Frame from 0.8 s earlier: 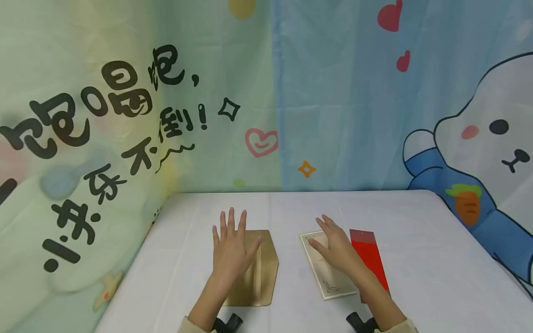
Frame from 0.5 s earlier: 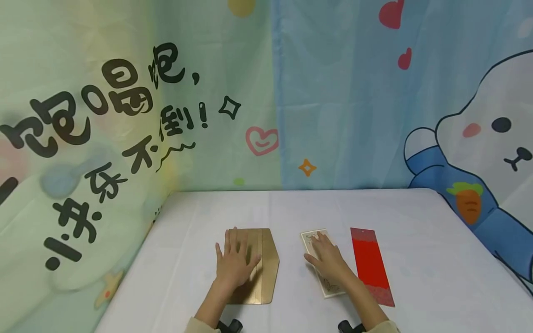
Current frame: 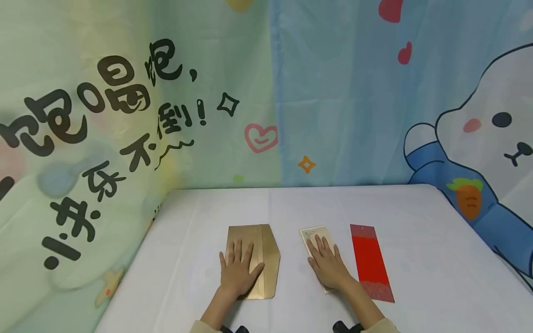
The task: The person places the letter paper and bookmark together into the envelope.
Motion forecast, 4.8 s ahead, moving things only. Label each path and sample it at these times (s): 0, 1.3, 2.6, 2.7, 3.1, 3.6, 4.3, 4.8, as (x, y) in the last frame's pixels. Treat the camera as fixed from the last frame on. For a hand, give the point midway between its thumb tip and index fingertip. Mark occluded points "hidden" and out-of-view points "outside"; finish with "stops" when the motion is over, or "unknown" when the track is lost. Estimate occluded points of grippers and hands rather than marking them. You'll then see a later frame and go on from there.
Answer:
gold envelope: (252, 262) (265, 260) stops
cream letter paper: (322, 259) (336, 255) stops
right hand: (318, 246) (290, 248) stops

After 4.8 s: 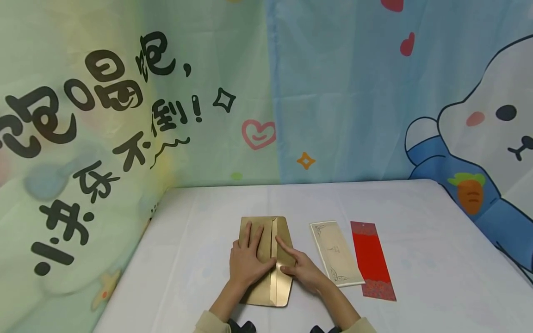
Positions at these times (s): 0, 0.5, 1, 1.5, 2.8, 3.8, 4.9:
cream letter paper: (336, 253) (336, 253) (336, 253) (336, 253) (312, 257) stops
right hand: (288, 249) (287, 250) (288, 255) (303, 247) (315, 243) stops

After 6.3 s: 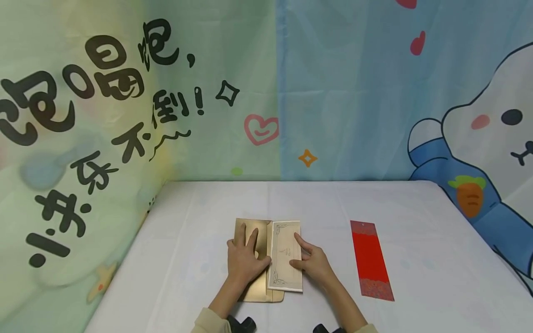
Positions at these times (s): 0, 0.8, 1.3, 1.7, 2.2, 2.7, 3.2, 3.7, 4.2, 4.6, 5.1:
cream letter paper: (286, 255) (283, 261) (278, 262) (276, 260) (275, 261) (273, 260) (271, 261) (271, 261) (270, 261) (270, 262) hidden
right hand: (301, 245) (297, 250) (289, 251) (287, 249) (285, 250) (283, 251) stops

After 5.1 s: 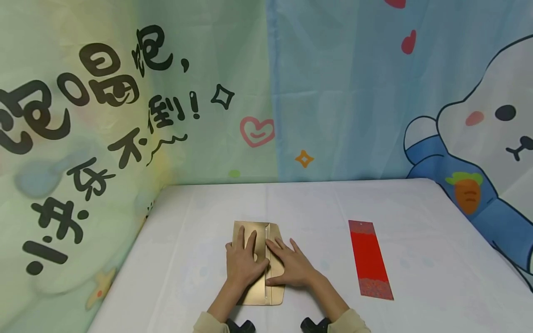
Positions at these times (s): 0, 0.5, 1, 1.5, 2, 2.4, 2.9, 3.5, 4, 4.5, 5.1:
red bookmark: (370, 258) (370, 258) (370, 258) (370, 258) (370, 258) (371, 257) (371, 255) (363, 258) (314, 247) (283, 262) (280, 263)

